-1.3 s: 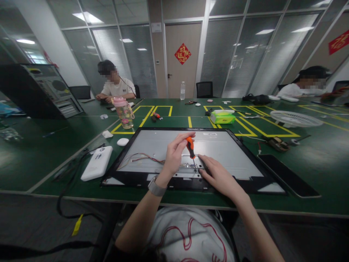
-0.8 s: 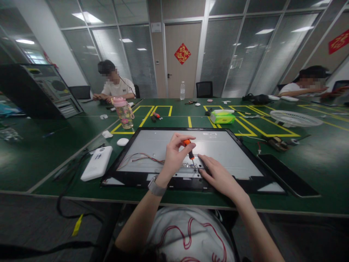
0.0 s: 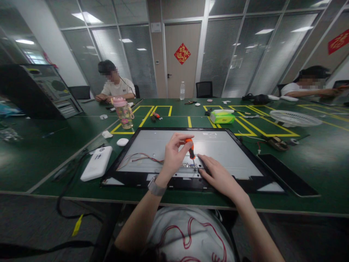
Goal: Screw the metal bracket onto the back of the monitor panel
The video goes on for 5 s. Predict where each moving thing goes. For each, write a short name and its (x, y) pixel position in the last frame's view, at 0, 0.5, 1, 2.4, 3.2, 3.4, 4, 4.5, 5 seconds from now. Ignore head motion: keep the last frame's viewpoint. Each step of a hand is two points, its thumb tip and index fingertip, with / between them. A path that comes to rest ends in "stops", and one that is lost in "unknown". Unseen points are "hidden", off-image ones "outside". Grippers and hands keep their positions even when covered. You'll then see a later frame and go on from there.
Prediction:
left hand: (193, 142)/(194, 137) (193, 142)/(195, 139) (193, 143)/(196, 137) (188, 139)/(195, 134) (191, 141)/(195, 137) (187, 139)/(194, 133) (185, 139)/(194, 132) (183, 140)/(187, 131) (183, 142)/(190, 134)

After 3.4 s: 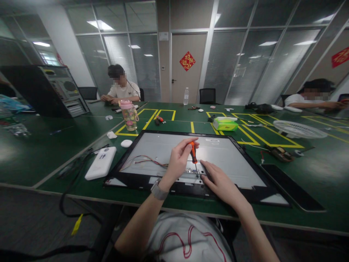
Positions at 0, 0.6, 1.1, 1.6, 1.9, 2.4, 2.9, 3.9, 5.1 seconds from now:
left hand: (192, 144)/(198, 139) (190, 144)/(198, 138) (188, 144)/(192, 137) (188, 147)/(194, 139) (193, 149)/(195, 145) (194, 149)/(195, 143) (192, 148)/(195, 143) (189, 148)/(194, 144) (186, 147)/(191, 139)

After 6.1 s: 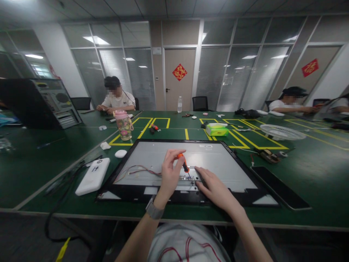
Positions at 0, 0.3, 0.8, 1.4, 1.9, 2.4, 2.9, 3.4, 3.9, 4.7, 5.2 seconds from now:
left hand: (182, 156)/(185, 152) (178, 155)/(183, 148) (177, 155)/(184, 150) (177, 154)/(181, 148) (177, 154)/(181, 146) (180, 155)/(183, 148) (184, 157)/(184, 154) (179, 155)/(183, 149) (179, 155)/(184, 149) (175, 155)/(182, 149) (182, 156)/(183, 154)

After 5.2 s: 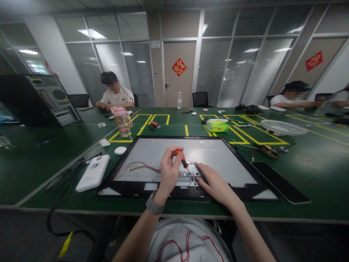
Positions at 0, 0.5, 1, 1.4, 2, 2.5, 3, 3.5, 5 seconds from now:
left hand: (181, 153)/(183, 150) (184, 154)/(185, 150) (181, 152)/(184, 148) (177, 151)/(181, 142) (182, 153)/(184, 146) (180, 152)/(184, 146) (181, 152)/(183, 144) (182, 153)/(182, 149) (180, 153)/(184, 147)

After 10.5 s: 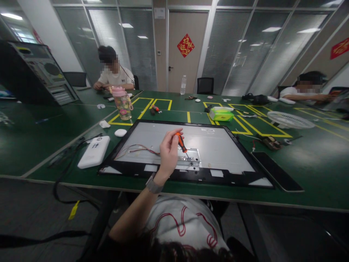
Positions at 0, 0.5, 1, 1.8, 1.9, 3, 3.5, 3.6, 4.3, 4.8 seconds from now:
orange and black screwdriver: (183, 147) (183, 146) (182, 146) (192, 145) (194, 145) (190, 147) stops
left hand: (177, 135)/(182, 130) (177, 135)/(182, 130) (175, 135)/(182, 130) (190, 133)/(199, 128) (193, 133)/(202, 128) (192, 136)/(195, 133) (192, 137)/(194, 133) (191, 136)/(193, 132) (185, 132)/(192, 129) (188, 133)/(194, 132)

